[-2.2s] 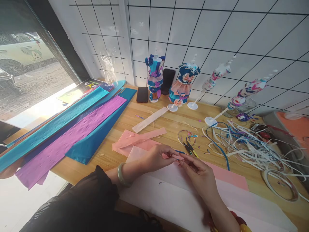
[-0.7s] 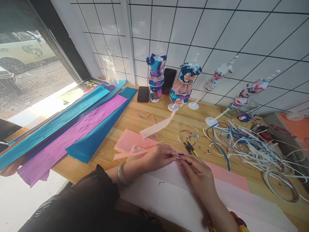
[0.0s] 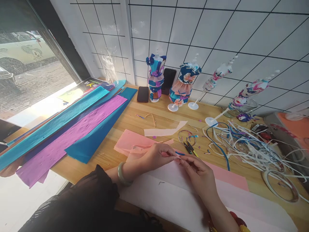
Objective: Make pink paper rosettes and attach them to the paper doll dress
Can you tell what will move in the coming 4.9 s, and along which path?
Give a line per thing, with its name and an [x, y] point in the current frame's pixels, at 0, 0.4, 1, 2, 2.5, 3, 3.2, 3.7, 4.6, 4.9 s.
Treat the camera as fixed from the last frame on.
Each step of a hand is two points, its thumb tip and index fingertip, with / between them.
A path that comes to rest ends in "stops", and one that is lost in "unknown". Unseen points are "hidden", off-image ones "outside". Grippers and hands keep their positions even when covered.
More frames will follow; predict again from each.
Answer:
left hand: [178, 157]/[179, 158] [178, 158]/[177, 159] [177, 158]/[180, 158] [178, 158]/[179, 157] [179, 159]/[178, 159] [177, 158]/[179, 153] [177, 158]/[179, 152] [180, 160]/[181, 152] stops

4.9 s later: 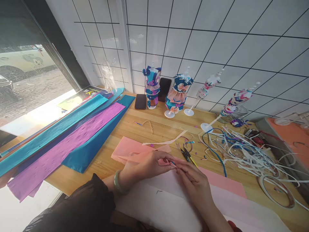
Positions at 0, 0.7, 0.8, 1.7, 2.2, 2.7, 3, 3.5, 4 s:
left hand: [175, 168]/[177, 161] [175, 166]/[173, 166] [175, 166]/[173, 166] [174, 165]/[172, 165] [175, 167]/[176, 161] [173, 165]/[172, 166] [172, 166]/[172, 168] [173, 166]/[172, 169] [172, 167]/[175, 166]

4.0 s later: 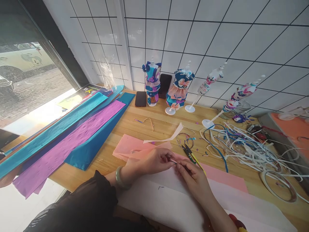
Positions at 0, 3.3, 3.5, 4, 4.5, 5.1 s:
small pink and blue paper roll: [174, 162] [172, 163] [175, 164] [175, 165] [175, 168] [173, 170]
left hand: [173, 164]/[176, 162] [173, 167]/[170, 170] [172, 166]/[171, 167] [172, 167]/[177, 170] [174, 168]/[176, 173] [175, 170]/[177, 176]
right hand: [178, 165]/[174, 168] [177, 167]/[172, 166] [173, 169]/[171, 159] [175, 173]/[174, 158] [176, 172]/[173, 165] [177, 168]/[174, 168]

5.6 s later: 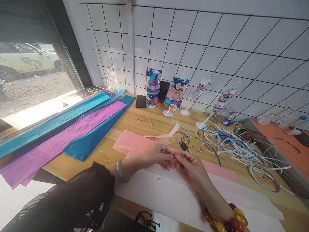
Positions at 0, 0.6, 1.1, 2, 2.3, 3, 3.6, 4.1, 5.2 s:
small pink and blue paper roll: [177, 155] [172, 155] [174, 156] [174, 156] [175, 155] [174, 154] [173, 154] [172, 153] [169, 149]
left hand: [178, 159]/[178, 163] [174, 151]/[177, 158] [175, 157]/[175, 154] [171, 158]/[179, 155] [172, 157]/[179, 153] [171, 155]/[169, 160] [170, 155]/[170, 158] [168, 153]/[167, 159] [165, 149]/[163, 153]
right hand: [176, 155]/[173, 156] [175, 155]/[173, 157] [174, 159]/[171, 156] [176, 159]/[174, 150] [177, 158]/[177, 146] [177, 158]/[177, 145] [176, 158]/[172, 156] [176, 156]/[173, 152] [193, 141]/[192, 142]

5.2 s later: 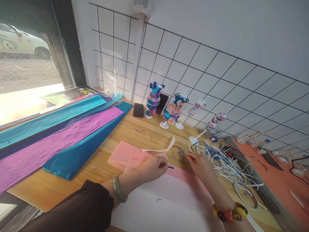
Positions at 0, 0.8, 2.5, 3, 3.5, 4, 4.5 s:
small pink and blue paper roll: [169, 167] [166, 151] [171, 154] [172, 155] [176, 169] [180, 175] [175, 163]
thin tape roll: [178, 153] [182, 166] [173, 188] [178, 189] [174, 175] stops
short white tape strip: hidden hidden [165, 167] [170, 164] [165, 157] [168, 161] [168, 155]
left hand: [166, 167]/[164, 171] [166, 153]/[166, 157] [172, 157]/[170, 161] [172, 159]/[172, 162] [175, 169]/[179, 169] [179, 175]/[185, 177] [173, 164]/[175, 164]
right hand: [190, 157]/[187, 158] [186, 159]/[183, 157] [167, 171]/[164, 176] [170, 169]/[168, 172] [178, 167]/[176, 165] [177, 170]/[180, 157] [179, 167]/[175, 168]

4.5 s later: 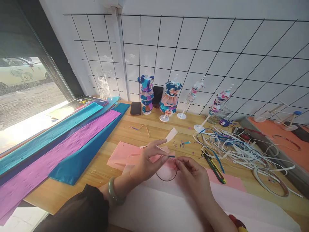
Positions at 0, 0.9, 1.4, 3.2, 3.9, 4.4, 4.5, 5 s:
short white tape strip: [162, 150] [169, 178] [173, 172] [168, 151] [165, 150] [167, 154] [169, 158] [166, 161]
left hand: [168, 158]/[171, 158] [170, 160]/[172, 164] [172, 163]/[174, 164] [173, 163]/[175, 166] [172, 160]/[170, 167] [169, 161]/[172, 165] [170, 164]/[173, 167] [170, 162]/[171, 158]
right hand: [178, 161]/[175, 162] [175, 165]/[173, 167] [174, 163]/[171, 166] [174, 162]/[174, 167] [172, 164]/[170, 167] [173, 162]/[172, 167] [173, 162]/[173, 168] [175, 163]/[173, 165]

